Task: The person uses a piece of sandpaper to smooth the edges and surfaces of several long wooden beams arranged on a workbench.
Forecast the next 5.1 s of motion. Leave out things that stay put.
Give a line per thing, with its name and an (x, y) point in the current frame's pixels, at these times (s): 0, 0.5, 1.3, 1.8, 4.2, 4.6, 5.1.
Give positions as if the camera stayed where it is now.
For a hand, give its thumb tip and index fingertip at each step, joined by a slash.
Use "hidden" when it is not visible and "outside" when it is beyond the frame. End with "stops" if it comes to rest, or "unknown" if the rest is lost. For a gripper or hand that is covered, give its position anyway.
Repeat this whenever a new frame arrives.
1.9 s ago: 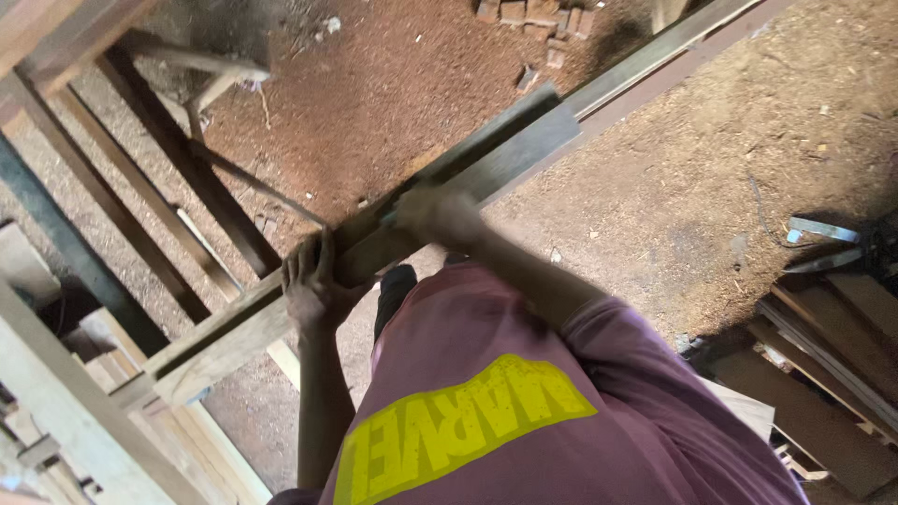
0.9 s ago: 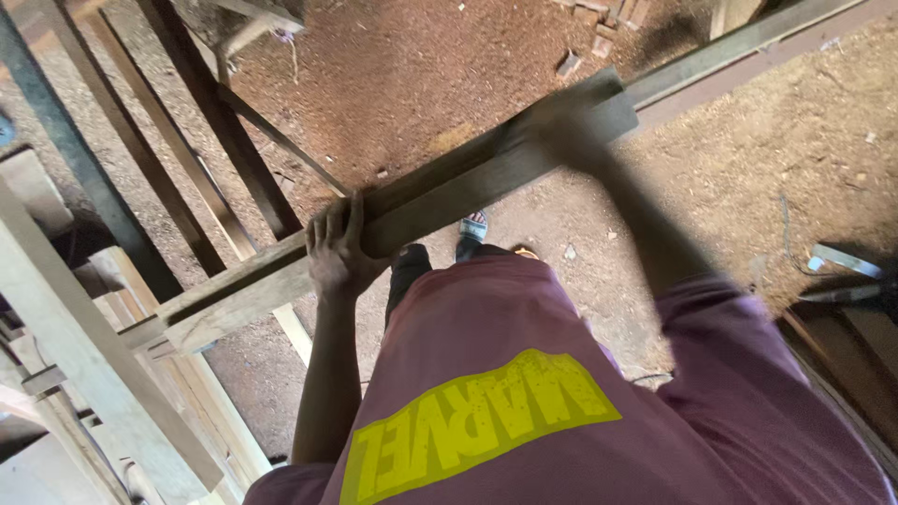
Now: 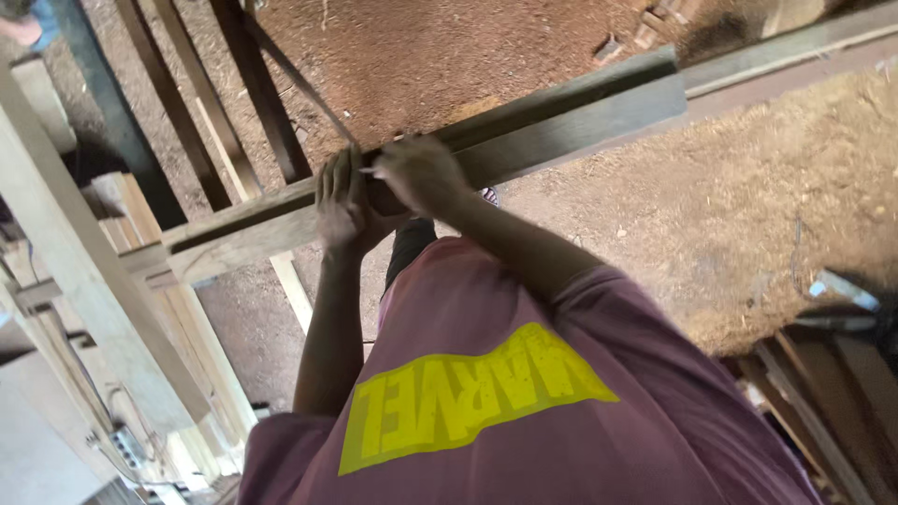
dark piece of sandpaper: (396, 157) (684, 33) (458, 124) (629, 50) (603, 57) (547, 78) (585, 72)
long grooved wooden beam: (424, 168) (418, 169) (416, 170) (416, 182) (430, 143) (411, 149) (364, 181)
left hand: (416, 211)/(353, 146) (412, 215)/(349, 153) (412, 216)/(353, 152) (379, 231)/(351, 175) (410, 183)/(367, 156) (425, 186)/(386, 127) (411, 172)/(368, 170)
right hand: (398, 162)/(397, 163) (643, 56)/(644, 56) (482, 112)/(491, 113) (633, 59)/(624, 43) (576, 92)/(561, 78) (557, 102)/(538, 90) (545, 95)/(549, 71)

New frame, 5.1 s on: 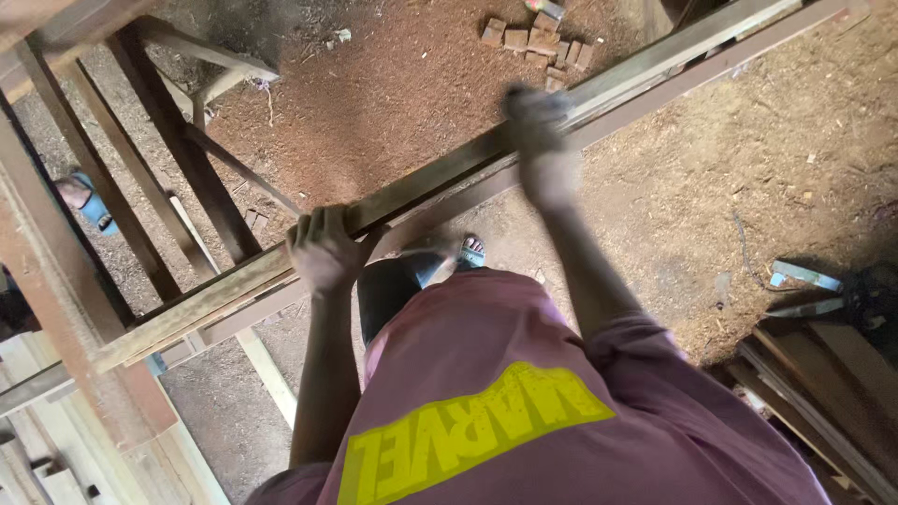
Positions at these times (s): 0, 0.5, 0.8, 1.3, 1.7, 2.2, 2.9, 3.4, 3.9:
dark piece of sandpaper: (533, 107) (482, 147) (489, 146) (562, 106) (550, 116) (439, 172) (433, 159) (398, 175) (410, 183)
long grooved wooden beam: (344, 224) (347, 220) (351, 214) (354, 214) (356, 218) (348, 215) (345, 217) (327, 232) (325, 251)
left hand: (388, 212)/(347, 215) (384, 213)/(343, 216) (383, 215)/(342, 220) (390, 215)/(343, 220) (392, 219)/(345, 221) (391, 215)/(340, 222) (392, 222)/(343, 216) (416, 226)/(378, 180) (429, 208)/(412, 181)
right hand: (501, 130)/(501, 109) (529, 130)/(536, 104) (513, 153)/(506, 122) (529, 146)/(533, 117) (499, 154)/(493, 129) (478, 180)/(462, 157) (450, 181)/(445, 155) (414, 225)/(395, 194) (428, 133)/(440, 128)

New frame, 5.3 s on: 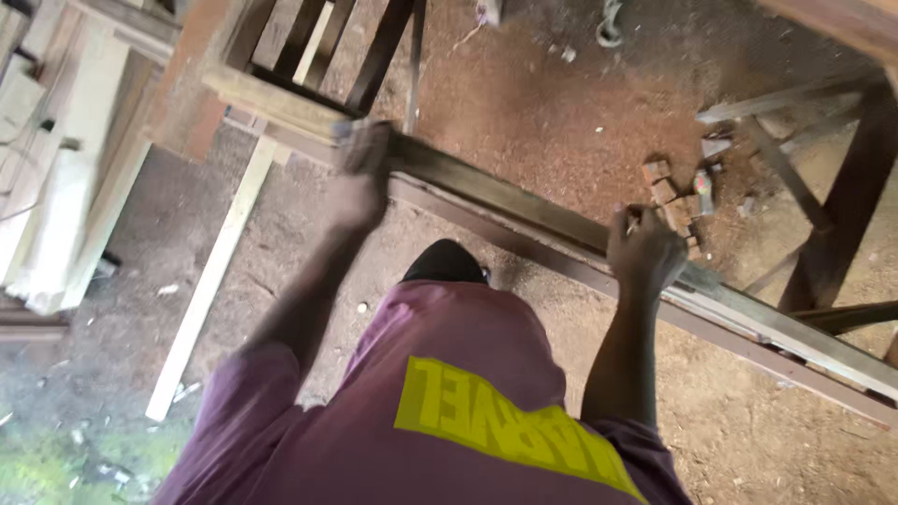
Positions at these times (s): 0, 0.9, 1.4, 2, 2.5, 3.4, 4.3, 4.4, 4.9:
dark piece of sandpaper: (362, 137) (335, 128) (298, 107) (390, 118) (409, 117) (364, 126) (385, 139) (344, 110) (367, 116)
long grooved wooden beam: (466, 180) (482, 193) (508, 194) (519, 187) (545, 197) (510, 194) (515, 189) (512, 191) (515, 182)
left hand: (390, 166)/(404, 132) (355, 153)/(375, 132) (350, 135)/(357, 129) (401, 151)/(407, 118) (415, 157)/(421, 117) (371, 160)/(389, 127) (364, 157)/(375, 128) (363, 158)/(379, 126) (367, 153)/(387, 122)
right hand: (626, 209)/(635, 215) (638, 213)/(648, 222) (679, 219)/(691, 230) (545, 162)/(560, 183) (536, 158)/(545, 168) (458, 140)/(474, 160) stops

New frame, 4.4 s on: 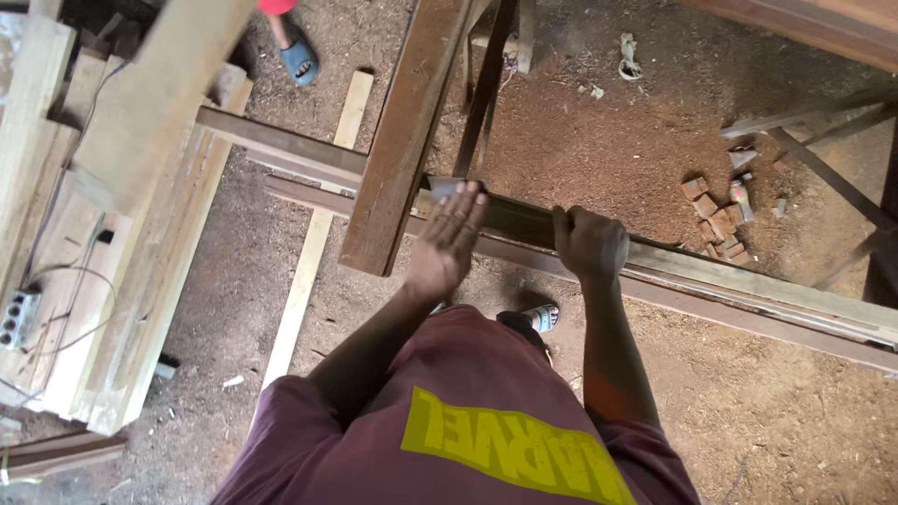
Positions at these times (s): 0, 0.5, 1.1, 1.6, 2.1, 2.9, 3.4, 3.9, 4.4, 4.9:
dark piece of sandpaper: (457, 195) (467, 194) (463, 189) (423, 171) (519, 212) (474, 220) (528, 203) (589, 179) (626, 222) (668, 265)
long grooved wooden beam: (623, 250) (625, 240) (625, 246) (621, 240) (631, 244) (635, 250) (631, 242) (635, 246) (657, 251) (690, 276)
left hand: (476, 235)/(494, 206) (467, 227)/(488, 197) (455, 215)/(480, 184) (457, 210)/(475, 178) (504, 225)/(522, 205) (460, 213)/(465, 207) (514, 194)/(517, 187) (492, 219)/(499, 156) (511, 219)/(486, 187) (499, 228)/(494, 187)
right hand: (559, 203)/(573, 225) (559, 201)/(573, 222) (563, 197)/(576, 218) (562, 196)/(576, 218) (567, 195)/(578, 220) (568, 200)/(581, 218) (537, 220)/(560, 199) (582, 182)/(598, 181) (605, 239)/(605, 220) (634, 277)/(649, 253)

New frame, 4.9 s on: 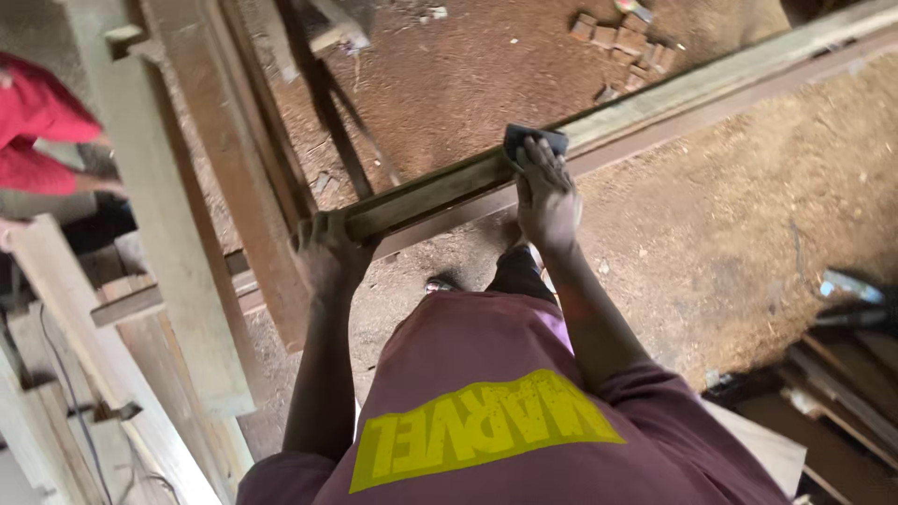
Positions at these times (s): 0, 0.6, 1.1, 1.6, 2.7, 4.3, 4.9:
dark piece of sandpaper: (535, 143) (553, 145) (532, 144) (512, 155) (622, 102) (470, 178) (629, 175)
long grooved wooden beam: (556, 137) (520, 168) (471, 189) (411, 203) (404, 204) (403, 207) (401, 211)
left hand: (379, 236)/(341, 213) (440, 226)/(409, 178) (447, 223)/(419, 171) (421, 216)/(393, 187) (414, 211)/(379, 216) stops
right hand: (519, 176)/(511, 147) (550, 186)/(557, 148) (552, 165)/(557, 139) (532, 169)/(532, 140) (595, 126)/(606, 110) (511, 173)/(513, 154) (627, 178)/(613, 181)

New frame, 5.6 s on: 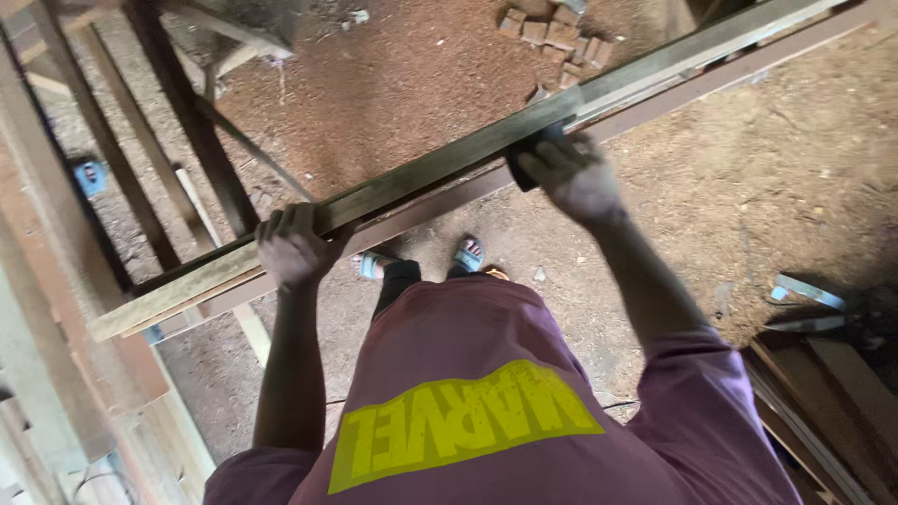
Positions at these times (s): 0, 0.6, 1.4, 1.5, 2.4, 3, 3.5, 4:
dark piece of sandpaper: (536, 154) (553, 145) (483, 176) (497, 167) (506, 152) (527, 137) (504, 163) (544, 134)
long grooved wooden beam: (337, 215) (340, 209) (338, 209) (341, 207) (375, 187) (392, 164) (412, 176) (438, 149)
left hand: (355, 215)/(319, 213) (357, 214)/(319, 213) (357, 210)/(316, 216) (356, 212)/(317, 221) (393, 191)/(352, 190) (424, 179)/(383, 163) (388, 211)/(345, 167) (356, 213)/(311, 208)
right hand: (538, 168)/(527, 157) (547, 141)/(550, 150) (486, 182)/(483, 179) (494, 174)/(489, 167) (486, 163)/(484, 160) (529, 147)/(523, 139) (485, 159)/(491, 160) (547, 134)/(543, 130)

